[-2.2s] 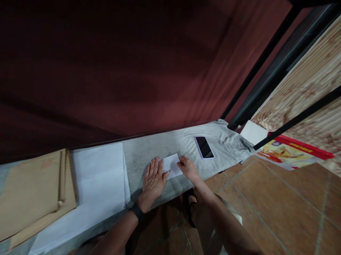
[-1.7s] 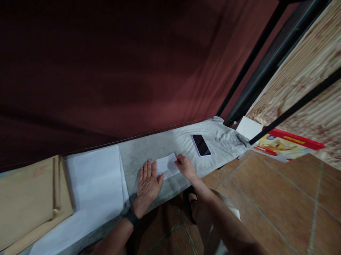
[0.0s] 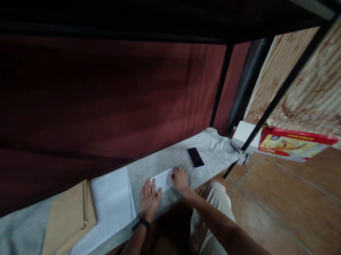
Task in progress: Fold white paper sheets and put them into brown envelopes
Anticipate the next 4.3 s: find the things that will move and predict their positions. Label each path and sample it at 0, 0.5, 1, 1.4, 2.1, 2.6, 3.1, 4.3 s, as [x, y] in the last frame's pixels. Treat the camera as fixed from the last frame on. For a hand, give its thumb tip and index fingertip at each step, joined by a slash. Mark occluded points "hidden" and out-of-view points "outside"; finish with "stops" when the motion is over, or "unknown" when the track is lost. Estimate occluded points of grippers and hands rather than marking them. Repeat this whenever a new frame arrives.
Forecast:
folded white paper: [163, 181] [164, 180] [165, 191] [165, 183] [166, 189] [163, 187] [160, 185] [163, 183]
left hand: [159, 189]/[153, 180] [154, 189]/[149, 181] [158, 196]/[159, 194] [150, 193]/[154, 190] [153, 202]/[157, 196] [159, 195]/[159, 195] [153, 192]/[152, 190] [161, 191]/[157, 181]
right hand: [174, 175]/[173, 172] [173, 178]/[172, 179] [172, 184]/[174, 186] [172, 176]/[172, 176] [171, 180]/[171, 180] [172, 180]/[174, 183] [164, 183]/[161, 177] [169, 184]/[167, 174]

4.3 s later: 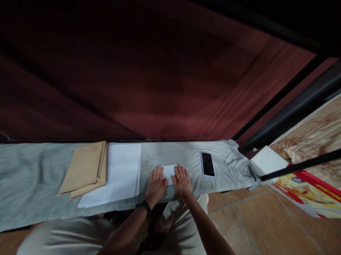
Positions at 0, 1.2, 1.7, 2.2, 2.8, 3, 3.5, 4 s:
folded white paper: [169, 174] [171, 167] [163, 176] [162, 174] [164, 174] [165, 175] [165, 169] [165, 176]
left hand: [165, 180]/[163, 169] [161, 170]/[159, 167] [156, 175]/[152, 165] [165, 176]/[163, 167] [162, 181]/[160, 170] [162, 182]/[159, 171] [163, 175]/[161, 166] [160, 177]/[159, 173]
right hand: [174, 177]/[175, 167] [178, 166]/[172, 165] [175, 177]/[173, 170] [166, 181]/[166, 171] [171, 177]/[173, 168] [176, 176]/[175, 169] [175, 172]/[172, 171] [173, 181]/[176, 172]

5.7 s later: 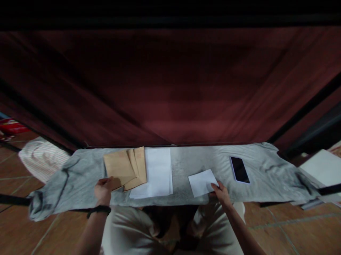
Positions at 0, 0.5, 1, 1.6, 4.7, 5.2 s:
small brown envelope: [129, 170] [154, 175] [181, 180] [183, 188] [178, 185] [175, 183]
large brown envelope: [119, 168] [129, 166] stops

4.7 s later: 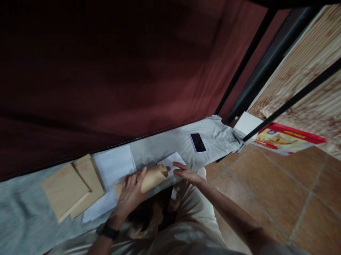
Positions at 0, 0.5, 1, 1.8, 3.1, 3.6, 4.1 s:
folded white paper: [172, 164] [170, 165] [169, 160] [168, 166] [166, 168] [167, 167] [165, 165]
left hand: [143, 189]/[146, 169] [144, 187]/[138, 168] [144, 186]/[139, 168] [146, 188]/[140, 169] [150, 188]/[145, 168] [151, 187]/[147, 167] [152, 187]/[150, 168]
right hand: [172, 173]/[169, 167] [177, 163]/[179, 156] [179, 158]/[177, 157] [177, 162]/[174, 162] [169, 167]/[165, 168] [167, 162]/[169, 167] [166, 171]/[164, 173]

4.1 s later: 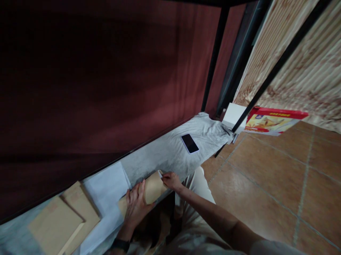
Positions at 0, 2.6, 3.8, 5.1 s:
small brown envelope: [143, 193] [152, 174] [149, 177] [149, 174]
left hand: [150, 200]/[143, 182] [158, 185]/[156, 186] [154, 177]/[152, 168] [156, 202]/[158, 189]
right hand: [162, 180]/[161, 182] [165, 175]/[166, 173] [163, 186]/[158, 178] [160, 202]/[156, 190]

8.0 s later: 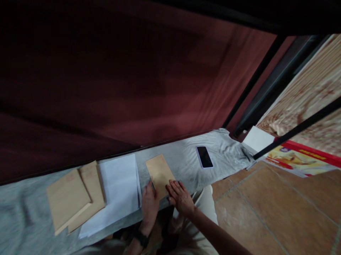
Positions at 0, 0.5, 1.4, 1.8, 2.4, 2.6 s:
right hand: [170, 198]/[166, 186] [170, 198]/[167, 186] [174, 196]/[169, 185] [176, 192]/[172, 181] [165, 195]/[161, 184] [169, 194]/[166, 182]

